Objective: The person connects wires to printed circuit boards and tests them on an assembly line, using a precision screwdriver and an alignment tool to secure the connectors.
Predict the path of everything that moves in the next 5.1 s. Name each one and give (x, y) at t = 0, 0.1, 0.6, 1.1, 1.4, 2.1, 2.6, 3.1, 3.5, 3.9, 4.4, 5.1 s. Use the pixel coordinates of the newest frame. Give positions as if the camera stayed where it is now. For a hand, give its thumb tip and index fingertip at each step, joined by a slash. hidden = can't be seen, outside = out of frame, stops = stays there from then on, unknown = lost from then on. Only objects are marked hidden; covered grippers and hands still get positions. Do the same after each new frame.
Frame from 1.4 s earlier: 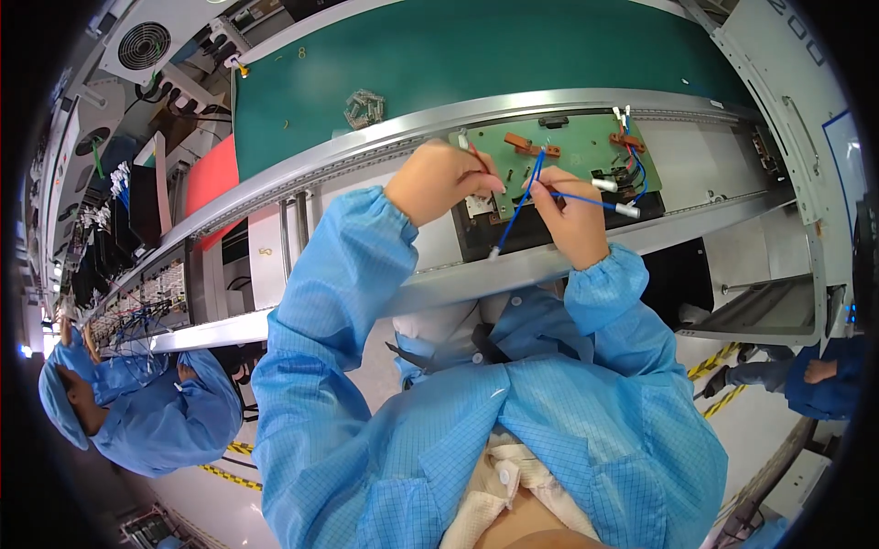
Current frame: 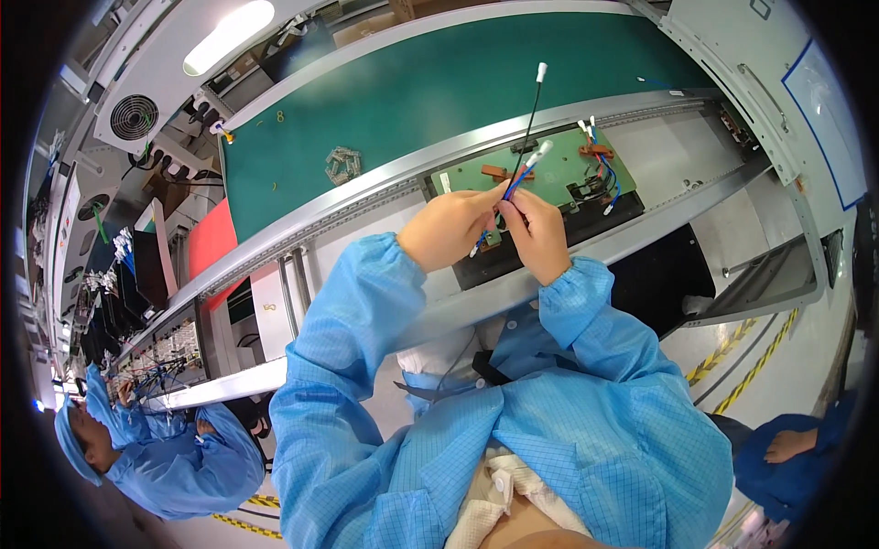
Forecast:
bundle of blue, red and black wires: (510, 194) (512, 194) (528, 181) (527, 177) (523, 179) (511, 225) (513, 180) (510, 175) (522, 167) (516, 177) (496, 172) (534, 198)
left hand: (486, 215)/(508, 187) (502, 209)/(514, 177) (540, 168)/(528, 162) (534, 164)/(523, 161) (533, 168)/(510, 157) (513, 175)/(491, 166) (522, 168)/(499, 163) (514, 163)/(500, 167) (515, 161)/(503, 159) (522, 173)/(509, 161) (509, 172)/(507, 163) (525, 180)/(523, 165)
right hand: (501, 205)/(500, 203) (507, 203)/(504, 201) (524, 197)/(529, 205) (524, 193)/(544, 200) (523, 194)/(546, 202) (507, 193)/(528, 198) (510, 198)/(521, 202) (510, 202)/(527, 202) (512, 194)/(523, 198) (513, 199)/(524, 190) (499, 197)/(507, 194) (543, 125)/(552, 109)

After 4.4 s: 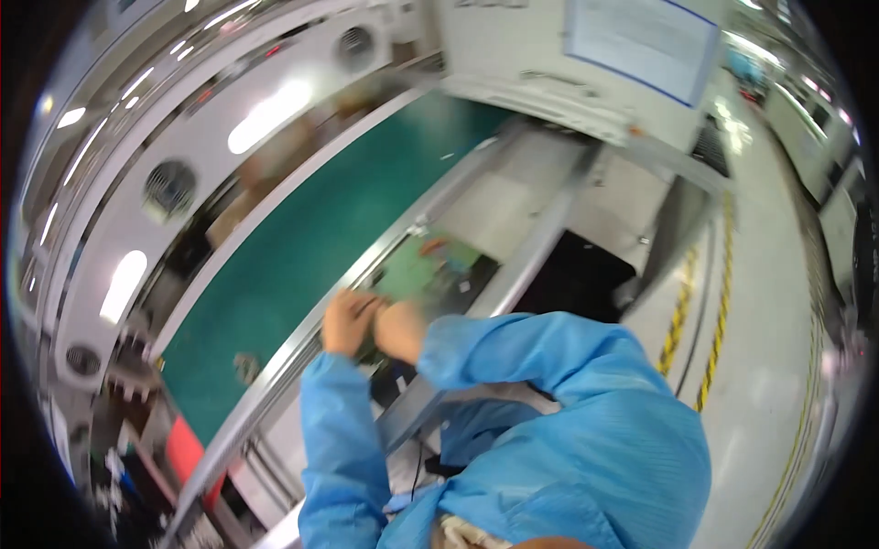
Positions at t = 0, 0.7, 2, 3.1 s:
bundle of blue, red and black wires: (371, 307) (404, 316) (397, 321) (396, 314)
green circuit board on black carrier tray: (419, 295) (430, 299) (408, 318) (408, 318)
left hand: (379, 303)/(375, 296) (388, 307)/(383, 295) (318, 374)/(326, 366) (317, 377)/(324, 369)
right hand: (385, 326)/(391, 319) (390, 247)/(394, 226) (409, 343)/(407, 356) (416, 328)/(422, 348)

